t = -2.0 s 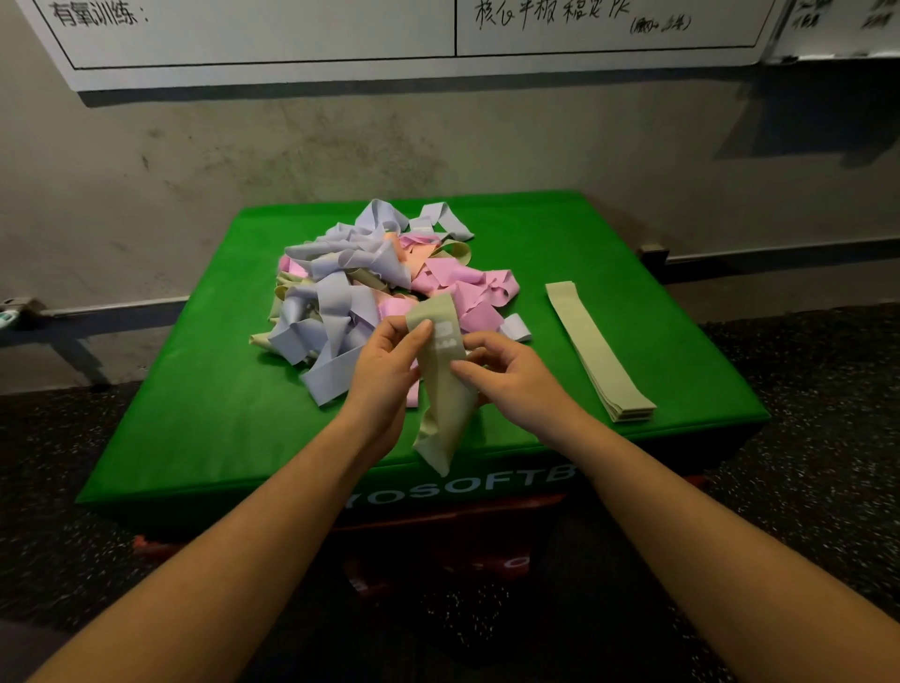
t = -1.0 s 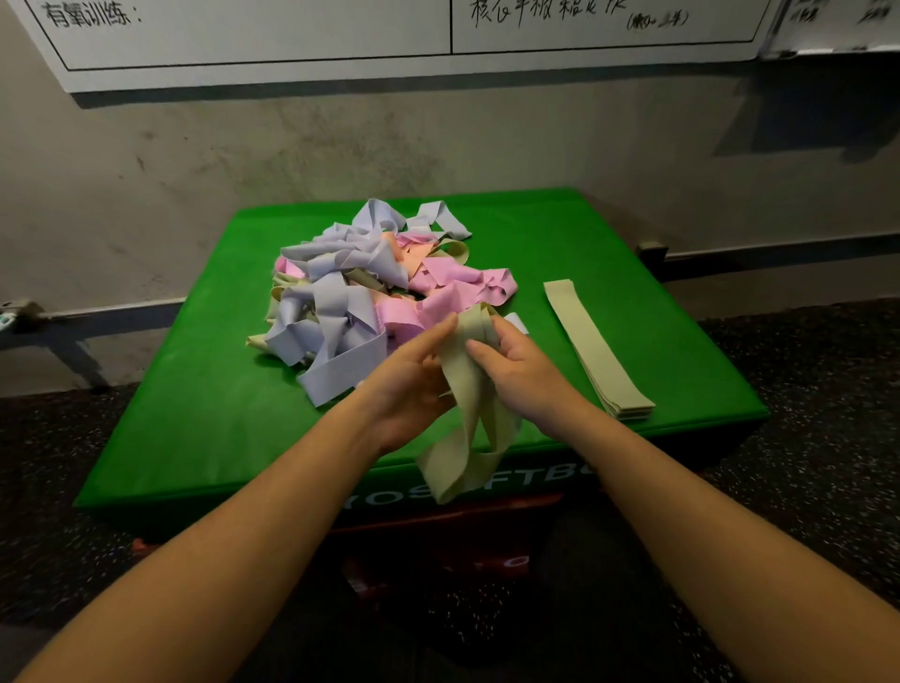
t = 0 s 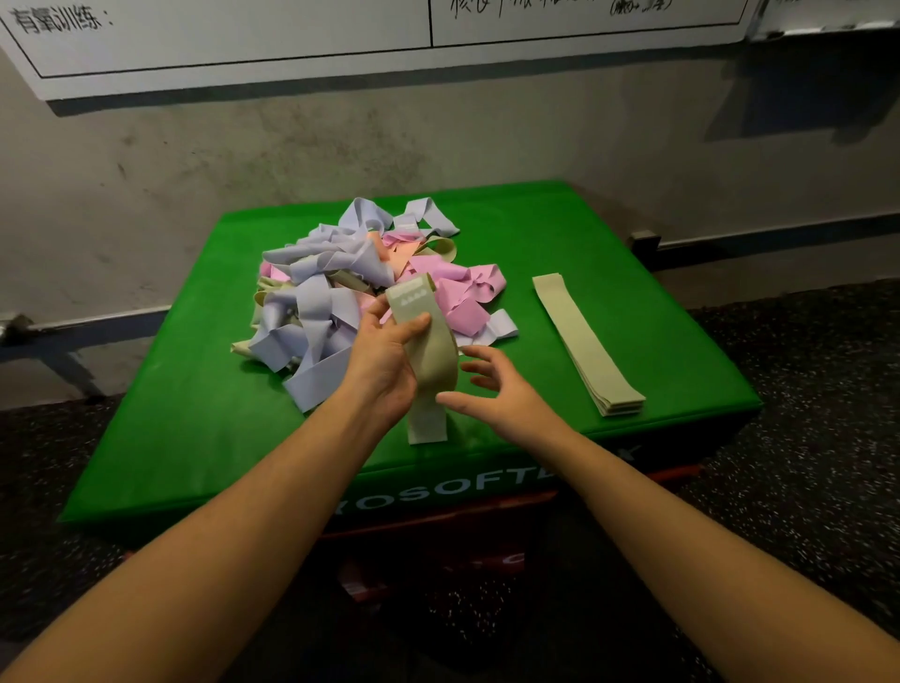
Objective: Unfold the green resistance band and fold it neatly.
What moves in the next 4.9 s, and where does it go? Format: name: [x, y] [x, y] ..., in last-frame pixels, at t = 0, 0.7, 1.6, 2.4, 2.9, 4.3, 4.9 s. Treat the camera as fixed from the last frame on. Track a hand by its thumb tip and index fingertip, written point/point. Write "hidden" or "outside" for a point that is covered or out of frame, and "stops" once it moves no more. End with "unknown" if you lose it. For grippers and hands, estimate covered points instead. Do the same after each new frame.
green resistance band: [430, 355] [495, 349] [567, 348] [570, 352] [566, 312] stops
left hand: [432, 323]/[408, 295] [463, 275]/[442, 257] [552, 286]/[558, 263] [550, 285]/[549, 267] [507, 295]/[505, 270] [335, 295]/[328, 271] [335, 301]/[338, 248]
right hand: [436, 396]/[458, 353] [525, 380]/[536, 339] [609, 379]/[602, 376] [623, 399]/[617, 391] [580, 370]/[579, 363] [342, 284]/[327, 264] [356, 270]/[352, 272]

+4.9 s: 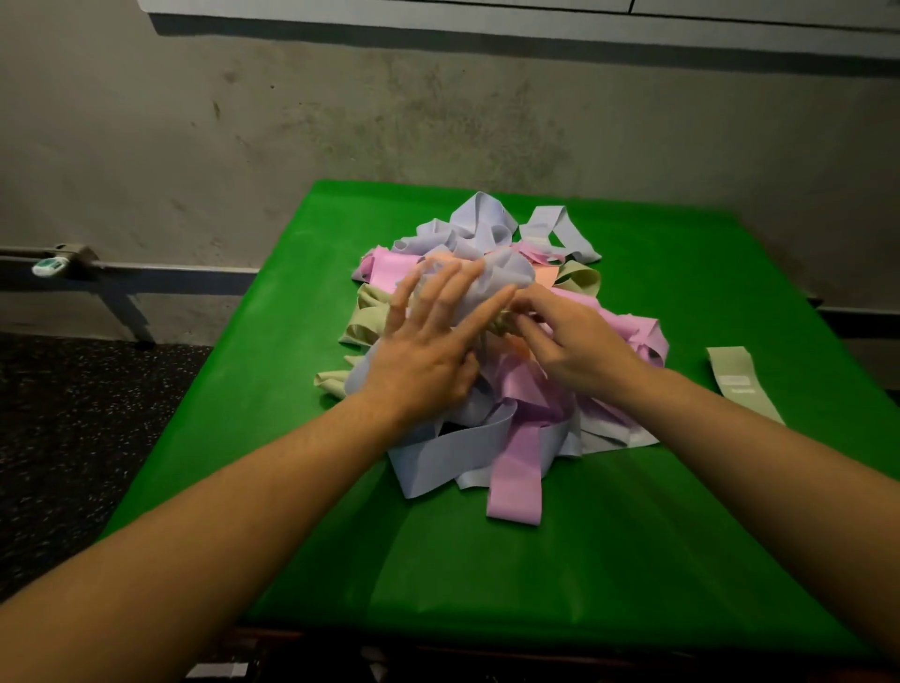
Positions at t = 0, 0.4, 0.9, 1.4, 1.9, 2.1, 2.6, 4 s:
green resistance band: [499, 323] [537, 304] [523, 338] [607, 297] [614, 491] [630, 617] outside outside
left hand: [470, 348]/[497, 282] [471, 346]/[483, 282] [468, 356]/[474, 315] [506, 342]/[500, 291] [591, 450]/[600, 430] [660, 535]/[644, 480] [649, 664]/[671, 627] outside/[653, 647]
right hand: [514, 316]/[504, 315] [582, 270]/[574, 268] [534, 341]/[557, 357] [633, 295]/[619, 299] [643, 498]/[626, 495] [672, 597]/[694, 515] [803, 646]/outside [804, 672]/outside

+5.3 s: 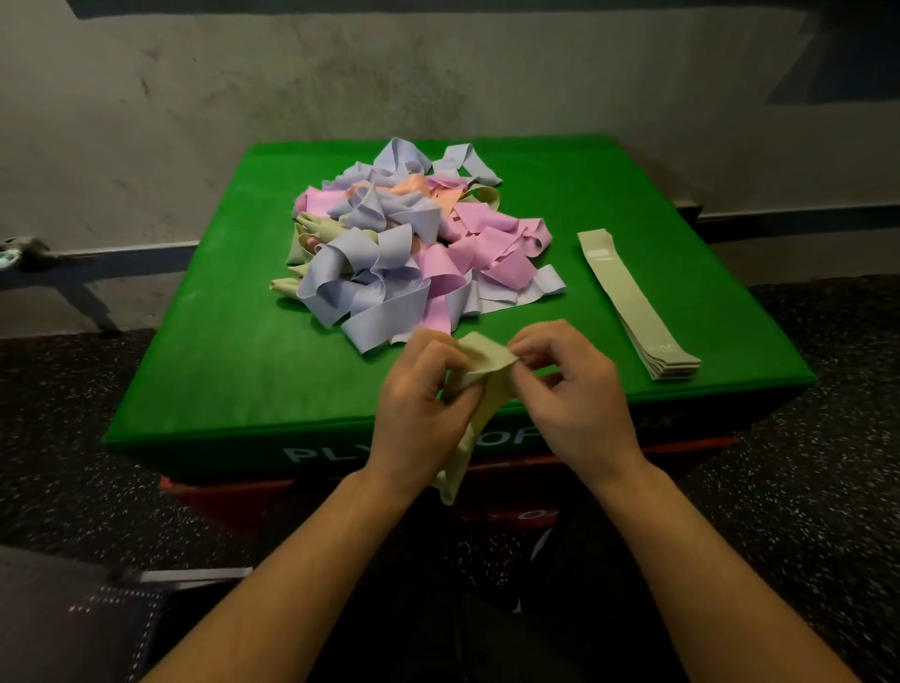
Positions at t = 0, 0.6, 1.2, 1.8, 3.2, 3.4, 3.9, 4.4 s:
green resistance band: [478, 401] [496, 411] [502, 395] [511, 378] [453, 339] [454, 343] [441, 352] [458, 356]
left hand: [479, 373]/[464, 372] [467, 371]/[469, 364] [498, 391]/[494, 382] [487, 375]/[475, 360] [448, 333]/[458, 322] [424, 332]/[435, 320] [403, 331]/[418, 328] [411, 337]/[421, 331]
right hand: [504, 363]/[514, 357] [487, 384]/[495, 380] [510, 359]/[506, 356] [516, 325]/[508, 311] [481, 351]/[510, 339] [482, 376]/[496, 378] [517, 376]/[523, 370] [528, 353]/[512, 351]

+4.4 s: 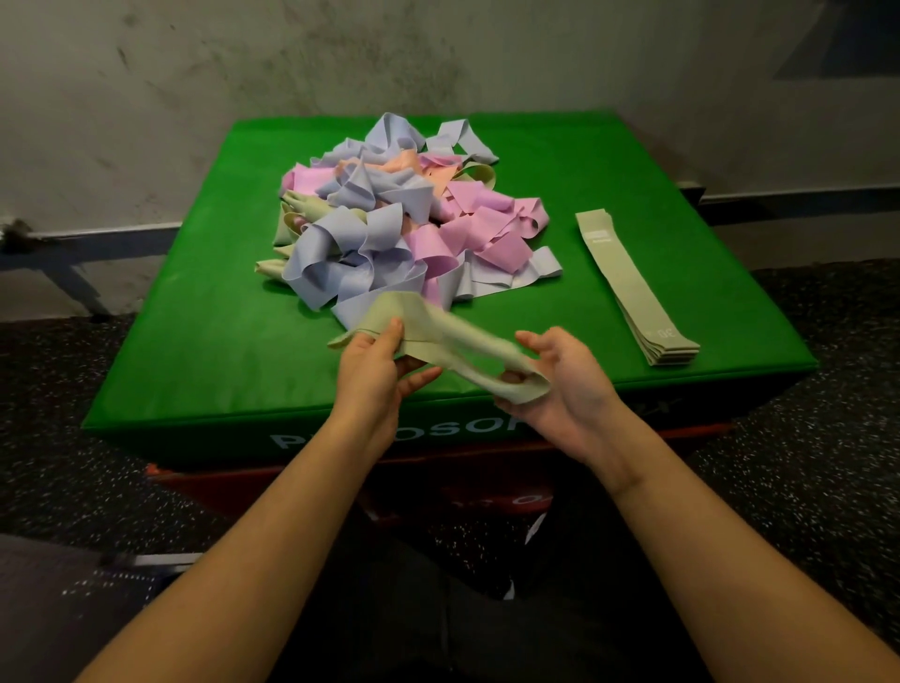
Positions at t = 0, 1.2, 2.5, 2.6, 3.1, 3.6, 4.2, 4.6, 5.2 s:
green resistance band: [447, 341] [443, 334] [443, 311] [423, 291] [499, 255] [604, 239] [616, 293] [622, 294] [623, 272]
left hand: [399, 321]/[409, 314] [396, 319]/[405, 306] [393, 288]/[384, 267] [401, 284]/[381, 253] [475, 231]/[475, 187] [579, 205]/[569, 183] [578, 236]/[569, 205] [589, 221]/[576, 198] [492, 251]/[511, 244]
right hand: [520, 337]/[504, 335] [508, 347]/[495, 331] [523, 351]/[515, 344] [528, 353]/[527, 322] [588, 346]/[572, 315] [686, 304]/[679, 287] [679, 350]/[672, 341] [688, 337]/[675, 323] [605, 308]/[597, 297]

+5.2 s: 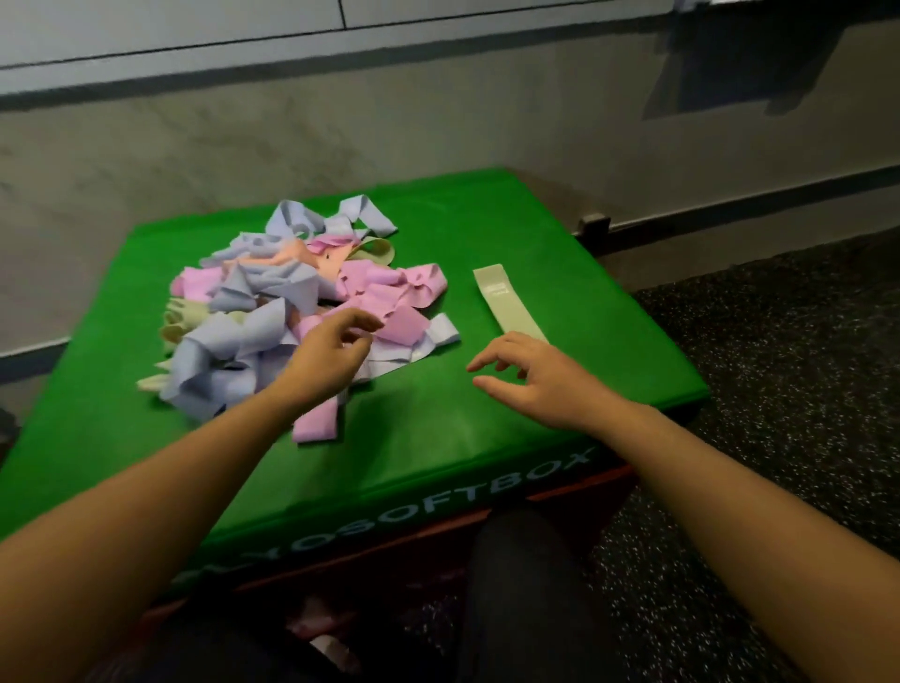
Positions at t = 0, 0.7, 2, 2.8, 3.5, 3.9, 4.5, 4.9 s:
green resistance band: hidden hidden [199, 339] [351, 382] [296, 391] [272, 439] [303, 431] [311, 488]
left hand: [369, 337]/[385, 328] [163, 423]/[159, 390] [196, 405]/[212, 394] [218, 414]/[223, 419] [285, 379]/[284, 361] [260, 420]/[256, 414] [289, 442]/[279, 415] [291, 452]/[289, 406]
right hand: [476, 383]/[469, 371] [214, 363]/[198, 362] [224, 325]/[227, 299] [335, 370]/[340, 359] [282, 370]/[297, 358] [303, 459]/[299, 410] [321, 414]/[310, 419] [313, 449]/[321, 391]

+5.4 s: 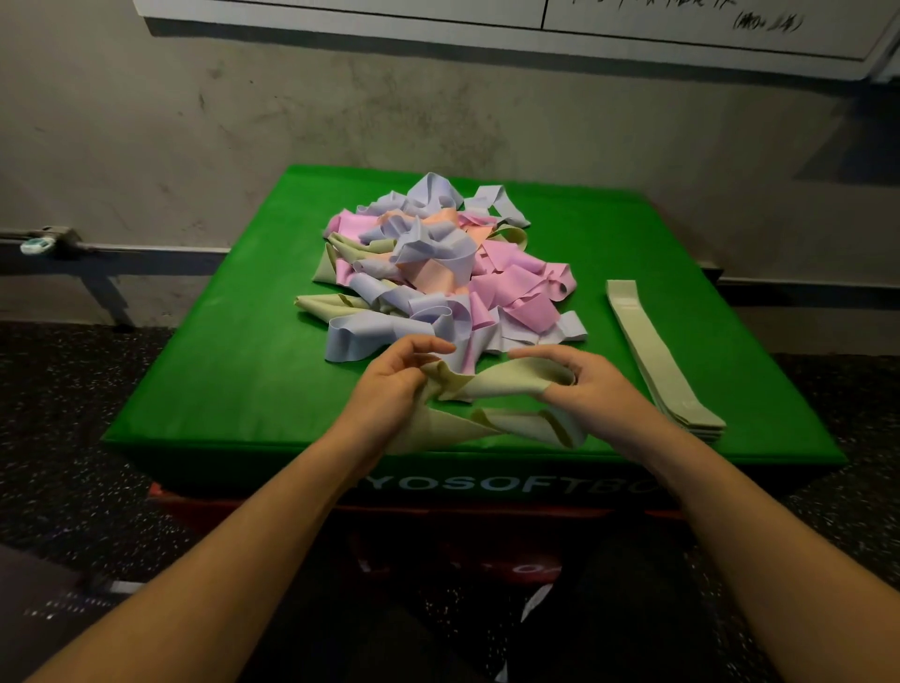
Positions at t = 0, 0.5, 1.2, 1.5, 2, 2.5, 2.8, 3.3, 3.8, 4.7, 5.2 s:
green resistance band: [492, 400] [499, 385] [463, 424] [487, 427] [511, 399] [507, 394] [499, 412] [495, 407] [500, 401] [504, 366] [513, 370]
left hand: [418, 384]/[453, 351] [461, 371]/[459, 366] [492, 361]/[491, 355] [506, 405]/[495, 354] [480, 409]/[481, 376] [479, 373]/[486, 345] [480, 371]/[484, 343] [475, 347]/[485, 342] [503, 387]/[503, 354] [518, 378]/[520, 382] [519, 354]/[526, 370]
right hand: [539, 392]/[506, 354] [547, 361]/[554, 352] [485, 375]/[498, 361] [506, 362]/[521, 357] [574, 335]/[588, 337] [517, 364]/[525, 321] [524, 360]/[523, 352] [501, 385]/[508, 339] [532, 362]/[505, 329] [527, 302]/[520, 293] [550, 283]/[522, 293]

